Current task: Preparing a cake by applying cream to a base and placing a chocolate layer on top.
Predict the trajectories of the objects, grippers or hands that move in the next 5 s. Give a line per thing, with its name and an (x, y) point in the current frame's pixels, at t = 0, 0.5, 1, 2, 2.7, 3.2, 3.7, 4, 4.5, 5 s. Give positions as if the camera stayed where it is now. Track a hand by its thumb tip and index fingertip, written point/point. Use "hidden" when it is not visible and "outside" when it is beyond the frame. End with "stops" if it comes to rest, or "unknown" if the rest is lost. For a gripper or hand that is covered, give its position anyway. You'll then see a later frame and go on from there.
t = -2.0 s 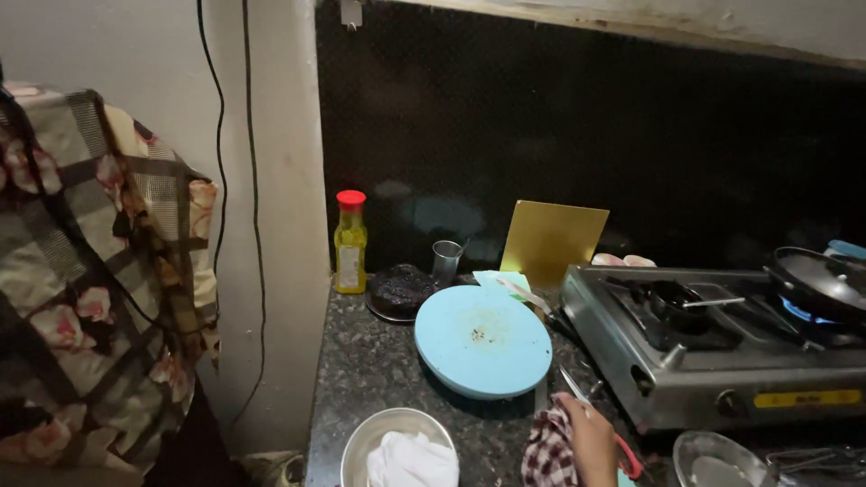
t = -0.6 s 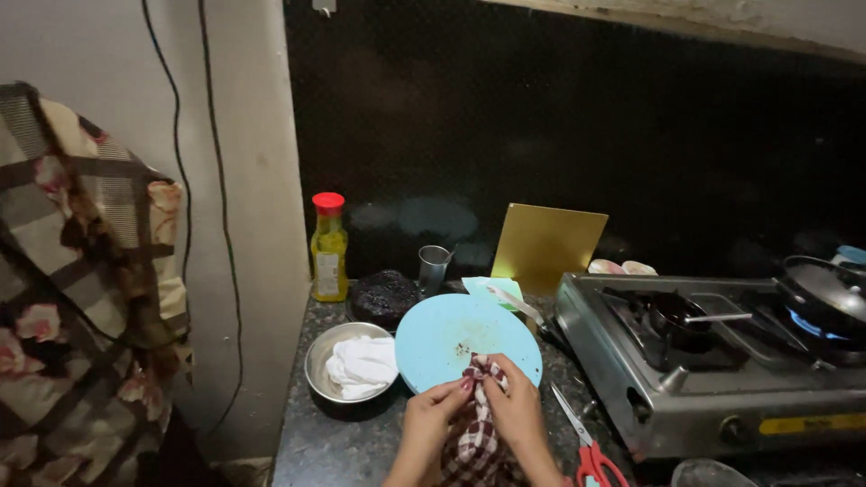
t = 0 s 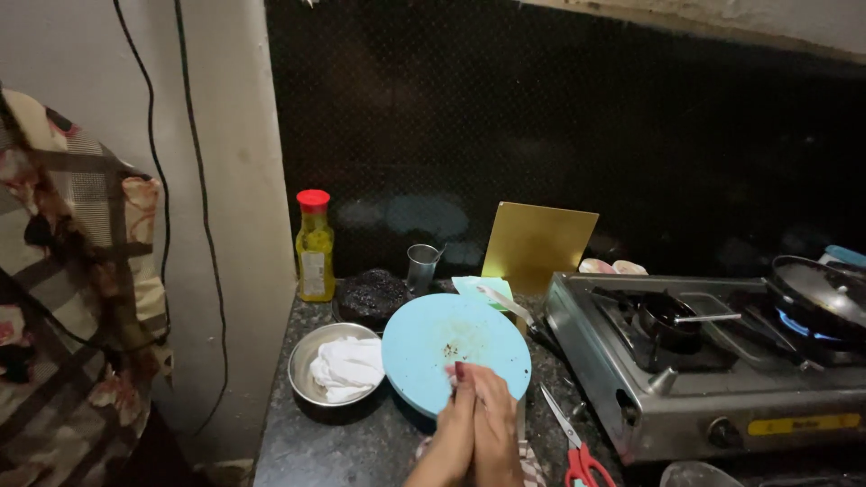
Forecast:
checkered maroon and white cloth: (467, 440) (497, 396) (464, 415) hidden hidden hidden hidden hidden hidden hidden
square gold cake board: (539, 248) (539, 248) (539, 248) (539, 248) (539, 248) (530, 243) (537, 223) (527, 237) (456, 342) (439, 349)
left hand: (463, 378)/(466, 375) (495, 387)/(490, 362) (444, 361)/(450, 365) (411, 442)/(400, 470) (491, 245)/(477, 235) (505, 228)/(496, 206) (520, 185)/(509, 183) (473, 199)/(473, 204) (389, 361)/(395, 368) (367, 381)/(374, 386)
right hand: (468, 394)/(460, 374) (524, 376)/(501, 360) (473, 388)/(471, 367) (433, 476)/(426, 449) (523, 241)/(531, 223) (539, 219)/(536, 194) (557, 194)/(545, 185) (541, 182)/(543, 153) (516, 327)/(530, 316) (517, 342)/(515, 348)

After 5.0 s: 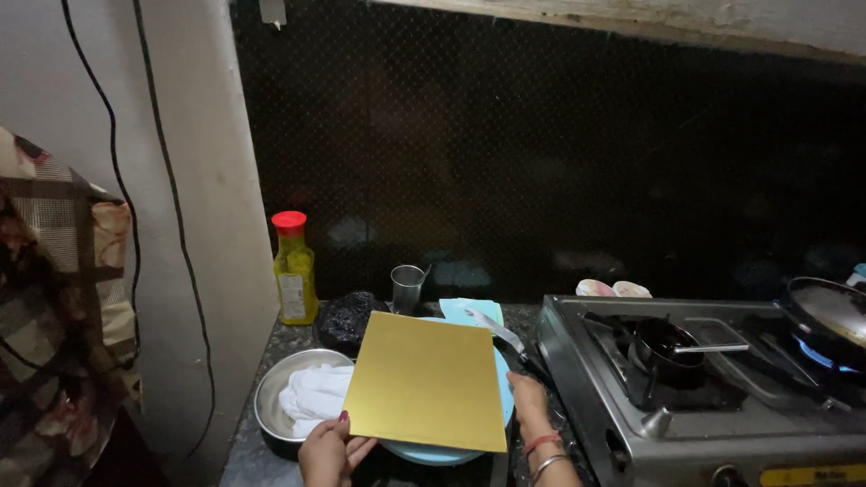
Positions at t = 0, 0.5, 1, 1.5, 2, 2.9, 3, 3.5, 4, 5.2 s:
round light blue cake turntable: (436, 395) (459, 390) (503, 362) (504, 359) (452, 425) (443, 418) stops
square gold cake board: (426, 380) (426, 338) (452, 275) (455, 282) (451, 339) (455, 403) (454, 404) (454, 410) (450, 411) (436, 427)
palette knife with black handle: (511, 340) (511, 340) (511, 340) (511, 340) (511, 340) (511, 340) (511, 340) (511, 340) (517, 349) (359, 366)
left hand: (344, 415)/(351, 421) (326, 379)/(340, 383) (324, 317)/(342, 324) (327, 323)/(344, 331) (352, 383)/(364, 390) (381, 453)/(379, 465) (387, 458)/(380, 472) (385, 456)/(376, 465) (368, 418)/(350, 430) (222, 396)/(251, 413)
right hand: (512, 373)/(512, 379) (516, 357)/(516, 354) (544, 324)/(553, 304) (557, 323)/(565, 311) (517, 407)/(512, 400) (521, 400)/(522, 389) (519, 405)/(525, 389) (516, 411)/(520, 386) (539, 367)/(542, 366) (396, 358)/(374, 343)

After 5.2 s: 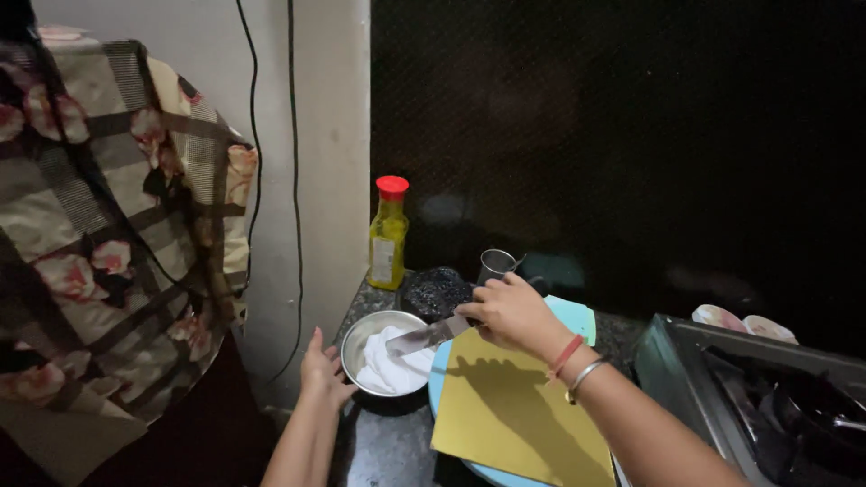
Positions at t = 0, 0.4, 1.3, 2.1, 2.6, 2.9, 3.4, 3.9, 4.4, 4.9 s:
round light blue cake turntable: (514, 413) (514, 413) (514, 413) (514, 413) (514, 413) (514, 413) (514, 413) (514, 413) (510, 389) (507, 386)
square gold cake board: (521, 409) (521, 409) (521, 409) (522, 396) (518, 397) (514, 395) (509, 397) (509, 394) (511, 386) (513, 381)
palette knife with black handle: (444, 330) (437, 338) (453, 339) (534, 442) (549, 429) (548, 420) (528, 442) (540, 423) (516, 424) (515, 397)
left hand: (317, 328)/(336, 349) (319, 332)/(340, 356) (317, 335)/(345, 348) (489, 469)/(474, 392) (495, 477)/(477, 395) (494, 476)/(473, 396) (494, 482)/(471, 400) (495, 480)/(469, 399) (504, 480)/(474, 401) (510, 467)/(473, 398)
right hand: (482, 331)/(463, 311) (470, 336)/(449, 324) (488, 363)/(483, 333) outside/(550, 454) (572, 469)/(558, 443) (577, 469)/(555, 435) (568, 482)/(542, 442) (571, 469)/(551, 436) (562, 474)/(537, 432) (558, 453)/(530, 413)

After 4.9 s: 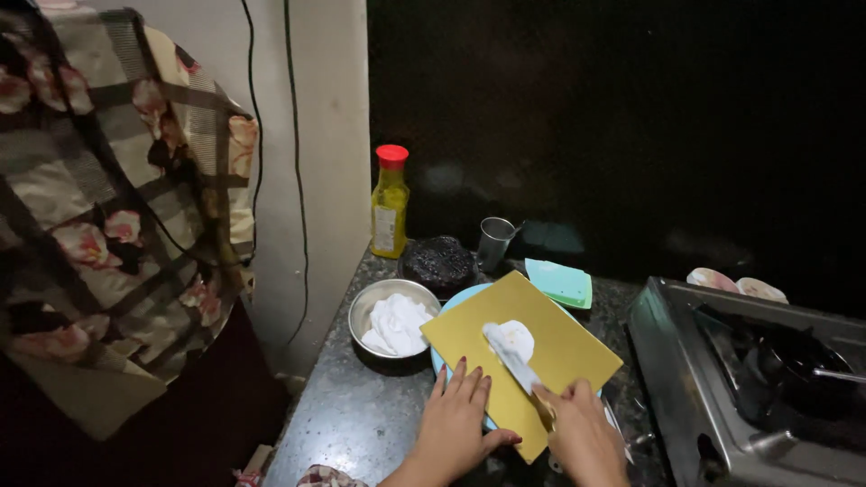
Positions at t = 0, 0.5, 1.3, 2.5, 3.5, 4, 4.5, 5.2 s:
palette knife with black handle: (522, 373) (549, 374) (560, 379) (537, 404) (562, 399) (432, 379) (400, 390) hidden
round chocolate cake layer: (438, 260) (438, 260) (438, 260) (438, 260) (438, 260) (438, 260) (438, 260) (448, 281)
left hand: (517, 439)/(481, 374) (506, 426)/(478, 381) (498, 411)/(478, 369) (479, 401)/(474, 367) (490, 405)/(473, 362) (368, 329)/(357, 322) (356, 326)/(342, 333) (424, 255)/(414, 271)
right hand: (563, 426)/(536, 388) (577, 433)/(555, 395) (589, 433)/(565, 395) (585, 460)/(557, 421) (589, 466)/(574, 429) (429, 419)/(436, 394) (403, 432)/(417, 396) (472, 276)/(477, 284)

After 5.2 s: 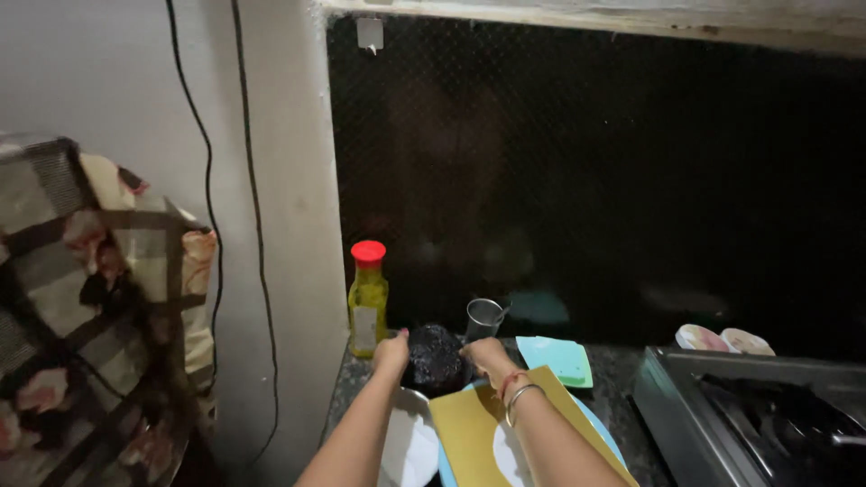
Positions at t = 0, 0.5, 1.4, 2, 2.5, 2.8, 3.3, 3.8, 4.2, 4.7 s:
round chocolate cake layer: (434, 354) (437, 351) (486, 327) (533, 446) (526, 429) (524, 428) (524, 429) (524, 436) (524, 437) (528, 443)
left hand: (406, 329)/(397, 347) (411, 325)/(397, 337) (456, 343)/(451, 323) (498, 463)/(513, 450) (487, 390)/(485, 373) (500, 398)/(486, 378) (493, 398)/(482, 377) (441, 385)/(459, 377) (446, 386)/(462, 379) (461, 391)/(467, 409)
right hand: (459, 348)/(465, 355) (452, 340)/(459, 344) (512, 344)/(511, 323) (585, 465)/(560, 442) (537, 390)/(522, 372) (530, 390)/(515, 378) (536, 391)/(520, 382) (505, 485)/(488, 433) outside/(488, 434) (567, 416)/(550, 396)

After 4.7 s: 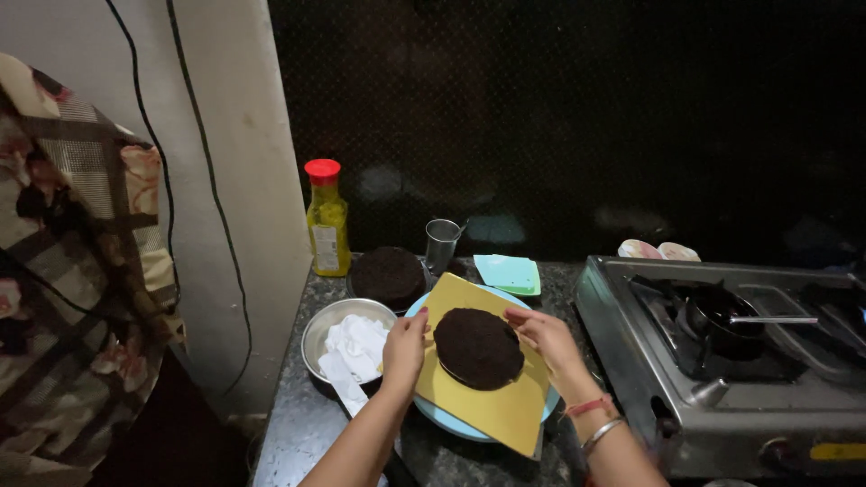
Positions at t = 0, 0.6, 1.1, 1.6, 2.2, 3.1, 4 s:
left hand: (420, 309)/(428, 327) (409, 308)/(417, 320) (410, 318)/(417, 325) (406, 318)/(413, 318) (441, 354)/(440, 377) (401, 300)/(420, 306) (407, 327)/(391, 351)
right hand: (523, 327)/(507, 311) (533, 338)/(528, 325) (539, 329)/(532, 325) (578, 329)/(557, 324) (552, 325)/(541, 317) (560, 319)/(536, 322) (545, 315)/(536, 313)

